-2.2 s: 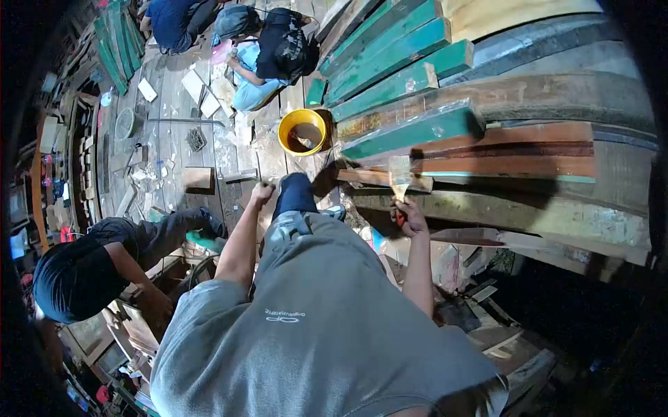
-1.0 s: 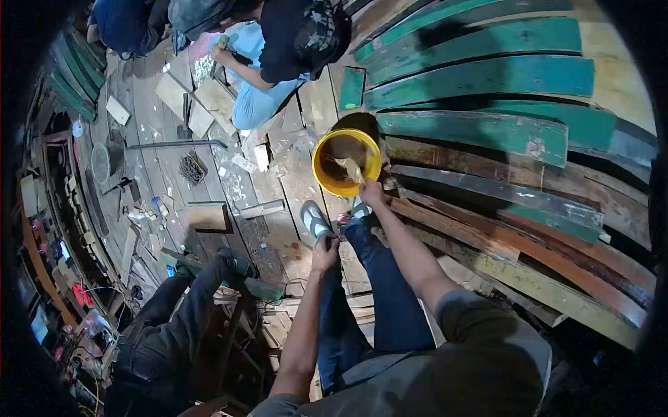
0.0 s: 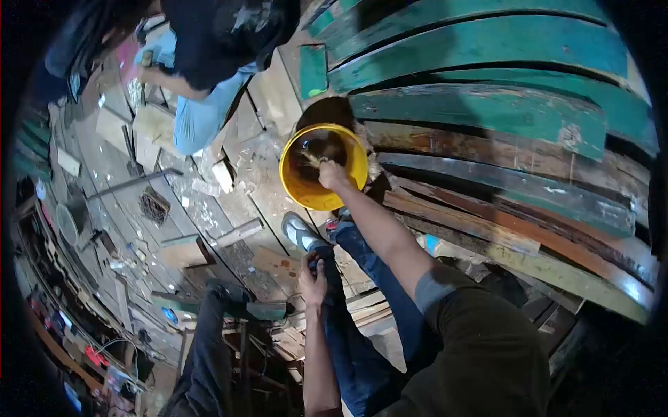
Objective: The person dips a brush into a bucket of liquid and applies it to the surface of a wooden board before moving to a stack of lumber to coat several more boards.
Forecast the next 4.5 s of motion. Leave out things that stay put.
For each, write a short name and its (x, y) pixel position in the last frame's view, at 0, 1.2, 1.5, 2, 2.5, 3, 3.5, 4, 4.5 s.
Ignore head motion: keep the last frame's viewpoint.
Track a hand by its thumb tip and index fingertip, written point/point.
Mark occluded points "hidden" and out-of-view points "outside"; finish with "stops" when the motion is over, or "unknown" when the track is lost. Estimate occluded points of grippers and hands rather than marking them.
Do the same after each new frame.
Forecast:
wooden-handled paintbrush: (316, 163) (568, 317) (612, 299) hidden hidden (651, 212) hidden hidden hidden
left hand: (320, 261)/(315, 253) (553, 332)/(550, 323) (603, 312)/(602, 306) unknown
right hand: (322, 172)/(324, 170) (544, 354)/(550, 329) (588, 300)/(589, 299) unknown

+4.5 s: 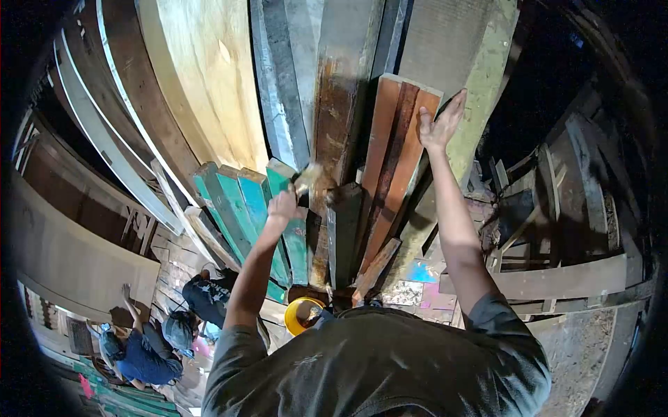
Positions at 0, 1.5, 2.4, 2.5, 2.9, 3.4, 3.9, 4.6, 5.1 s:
wooden-handled paintbrush: (305, 181) hidden (333, 125) (330, 149) (329, 146) (345, 132) (336, 158) (334, 189) (327, 125)
left hand: (294, 196)/(290, 191) (327, 176)/(321, 170) (327, 148)/(328, 138) (318, 170)/(318, 162) (322, 152)/(317, 152) (335, 151)/(331, 142) (331, 175)/(331, 167) (324, 197)/(322, 190) (306, 129)/(304, 128)

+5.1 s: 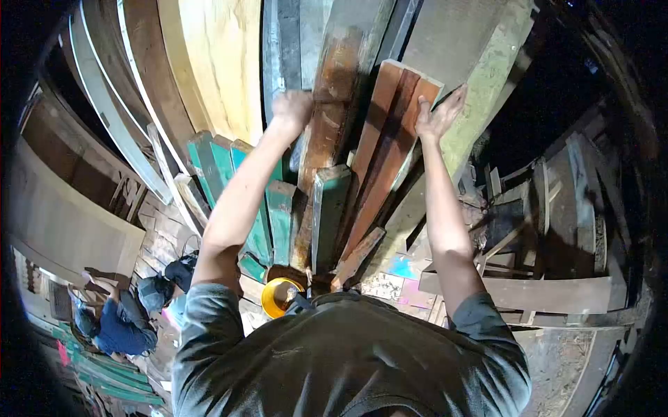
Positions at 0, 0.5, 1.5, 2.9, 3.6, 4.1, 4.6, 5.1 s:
wooden-handled paintbrush: (325, 102) (326, 82) outside outside (343, 42) outside outside (341, 59)
left hand: (303, 103)/(301, 102) (315, 104)/(309, 97) outside outside (307, 45)/(308, 42) outside outside (328, 57)/(324, 55)

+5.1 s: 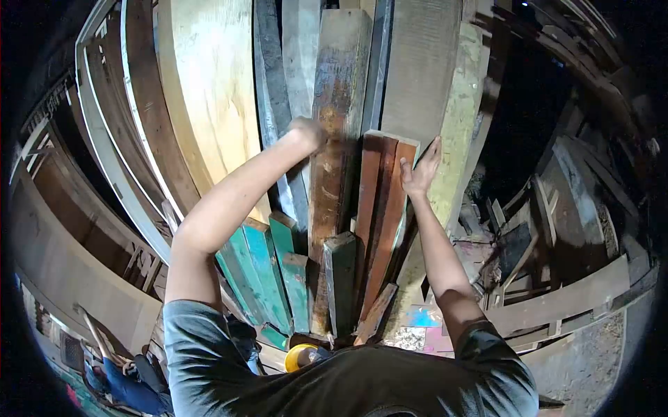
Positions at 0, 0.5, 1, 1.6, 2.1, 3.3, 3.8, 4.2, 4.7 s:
wooden-handled paintbrush: (328, 140) (339, 63) (334, 69) (319, 68) (330, 4) (330, 45) (330, 11) (339, 77) (340, 40)
left hand: (317, 140)/(314, 137) (319, 55)/(315, 57) (315, 79)/(313, 81) (293, 62)/(293, 60) (312, 4)/(309, 6) (311, 43)/(310, 42) (308, 18)/(306, 18) (318, 81)/(316, 79) (329, 45)/(323, 34)

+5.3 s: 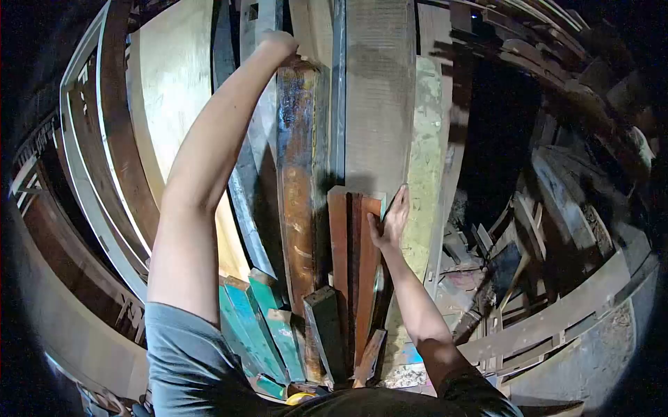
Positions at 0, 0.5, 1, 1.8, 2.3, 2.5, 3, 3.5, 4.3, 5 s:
wooden-handled paintbrush: (297, 59) (307, 50) (296, 87) (280, 76) (278, 65) (281, 84) (280, 89) (277, 71) (298, 146) (284, 79)
left hand: (282, 56)/(283, 52) (283, 52)/(285, 49) (274, 101)/(273, 100) (260, 74)/(259, 73) (259, 73)/(259, 75) (259, 87)/(258, 86) (261, 87)/(259, 86) (261, 81)/(259, 84) (281, 143)/(281, 137) (265, 89)/(263, 89)

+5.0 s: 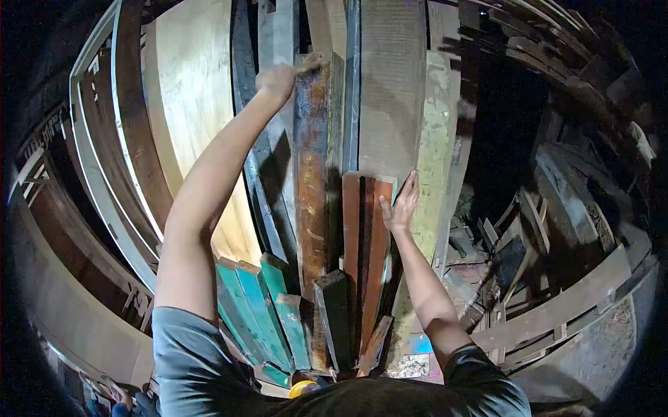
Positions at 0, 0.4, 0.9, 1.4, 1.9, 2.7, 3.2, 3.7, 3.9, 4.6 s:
wooden-handled paintbrush: (304, 68) (286, 239) (328, 335) (334, 334) (330, 333) (327, 207) (326, 266) (323, 227) (319, 207) (299, 248)
left hand: (286, 77)/(284, 77) (283, 253)/(278, 255) (327, 348)/(336, 350) (337, 346)/(344, 351) (336, 352)/(339, 350) (304, 344)/(308, 344) (302, 346)/(305, 347) stops
right hand: (383, 195)/(416, 173) (383, 197)/(415, 176) (361, 346)/(362, 345) (344, 353)/(349, 348) (344, 344)/(343, 339) (325, 236)/(330, 215) (321, 275)/(327, 270) (322, 238)/(329, 231) (317, 231)/(322, 221) (309, 254)/(314, 253)

